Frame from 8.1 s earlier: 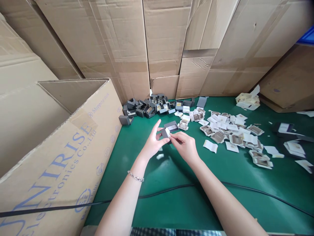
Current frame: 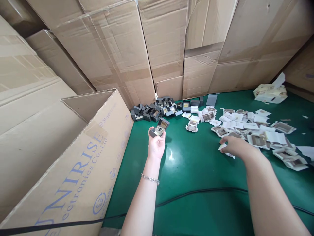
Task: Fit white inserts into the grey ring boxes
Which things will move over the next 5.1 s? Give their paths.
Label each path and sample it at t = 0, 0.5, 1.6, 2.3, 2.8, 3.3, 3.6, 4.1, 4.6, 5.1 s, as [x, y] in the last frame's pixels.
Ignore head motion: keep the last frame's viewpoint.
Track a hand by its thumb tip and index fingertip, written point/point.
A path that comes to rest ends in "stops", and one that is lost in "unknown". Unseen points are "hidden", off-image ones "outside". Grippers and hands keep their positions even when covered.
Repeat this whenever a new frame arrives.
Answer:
grey hinged ring box: [159, 128] [159, 130] [164, 133] [171, 134] [179, 140] stops
white satin lid insert: [227, 151] [230, 154] [188, 132] [182, 136] [179, 135] [176, 140] [178, 139] [181, 136] [185, 133] [179, 134]
left hand: [161, 138]/[153, 128] [160, 137]/[152, 129] [154, 130]/[157, 134] [166, 132]/[169, 131] [175, 135]/[180, 135] [174, 134]/[175, 135] [176, 133]/[180, 134] [177, 133]/[179, 133] [168, 130]/[177, 134] [170, 130]/[178, 133]
right hand: [223, 150]/[221, 145] [224, 153]/[228, 145] [193, 126]/[195, 131] [184, 134]/[188, 136] [185, 136]/[183, 135] [182, 141]/[176, 143] [183, 141]/[178, 142] [181, 143]/[177, 145] [187, 134]/[186, 137] [186, 137]/[180, 134]

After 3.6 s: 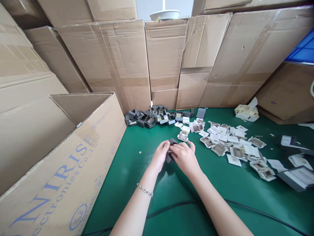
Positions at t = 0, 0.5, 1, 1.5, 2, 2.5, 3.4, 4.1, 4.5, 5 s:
white satin lid insert: [172, 147] [175, 144] [179, 141] [173, 142] [171, 146] [170, 148] [168, 152] [169, 152] [168, 154] [167, 151]
left hand: [169, 141]/[172, 142] [170, 141]/[172, 141] [162, 137]/[169, 142] [163, 138]/[171, 142] [165, 139]/[172, 144] [168, 140]/[171, 148] [167, 140]/[172, 145] [166, 140]/[174, 144] [167, 140]/[173, 145] [164, 138]/[171, 143]
right hand: [175, 149]/[170, 150] [173, 151]/[169, 153] [179, 142]/[178, 145] [178, 146]/[173, 142] [175, 147]/[172, 147] [172, 151]/[171, 154] [171, 153]/[169, 156] [171, 153]/[169, 154] [170, 154]/[171, 155] [170, 152]/[167, 152]

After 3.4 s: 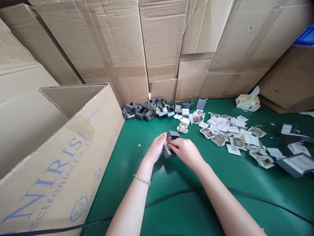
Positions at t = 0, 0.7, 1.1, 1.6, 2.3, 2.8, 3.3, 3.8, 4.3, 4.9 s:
left hand: [166, 132]/[171, 137] [165, 132]/[173, 136] [166, 132]/[172, 137] [162, 130]/[170, 135] [169, 133]/[169, 132] [172, 138]/[172, 133] [172, 140]/[172, 137] [171, 141]/[171, 138] [170, 141]/[171, 139] [168, 141]/[171, 138]
right hand: [170, 144]/[168, 148] [170, 145]/[168, 146] [169, 146]/[170, 146] [169, 144]/[166, 144] [177, 135]/[175, 139] [170, 147]/[169, 149] [170, 149]/[171, 150] [170, 148]/[170, 149] [168, 148]/[166, 143] [168, 146]/[166, 141]

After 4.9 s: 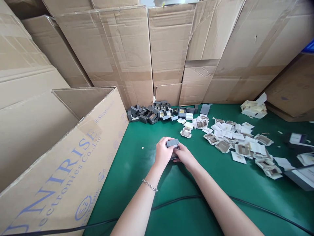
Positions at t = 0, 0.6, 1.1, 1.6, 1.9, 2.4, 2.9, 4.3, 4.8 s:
grey hinged ring box: [173, 148] [173, 147] [172, 146] [173, 147] [172, 146] [175, 149] [175, 148] [162, 140] [164, 144]
left hand: [171, 145]/[175, 142] [170, 144]/[173, 142] [171, 144]/[173, 142] [170, 145]/[175, 144] [171, 144]/[173, 139] [170, 147]/[176, 146] [170, 146]/[175, 145] [160, 137]/[161, 137] [161, 139]/[161, 140]
right hand: [172, 150]/[169, 145] [173, 150]/[171, 143] [172, 149]/[170, 143] [173, 150]/[171, 144] [173, 148]/[171, 143] [171, 152]/[169, 143] [171, 150]/[170, 143] [198, 134]/[193, 128] [180, 121]/[183, 120]

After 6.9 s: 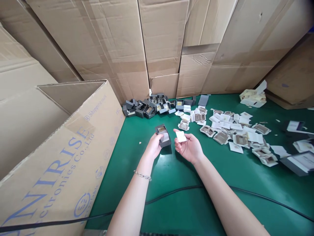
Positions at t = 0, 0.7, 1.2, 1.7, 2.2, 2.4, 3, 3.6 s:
grey hinged ring box: [163, 136] [164, 132] [167, 135] [168, 137] [167, 135] [166, 135] [167, 129] [166, 134]
white satin lid insert: [164, 136] [162, 131] hidden hidden hidden hidden [166, 129] [165, 132]
white ring pad insert: [181, 136] [182, 132] [171, 138] [170, 140] [170, 135] [170, 134] [170, 128] hidden
left hand: [164, 135]/[165, 131] [164, 131]/[160, 124] [166, 134]/[163, 126] [166, 138]/[165, 132] [166, 134]/[164, 131] [165, 133]/[163, 129] [165, 132]/[156, 125] [164, 136]/[155, 126]
right hand: [184, 134]/[174, 130] [183, 131]/[182, 132] [174, 138]/[173, 137] [174, 139]/[172, 137] [171, 139]/[170, 134] [167, 136]/[165, 134] [174, 126]/[169, 124] [169, 122]/[166, 115]

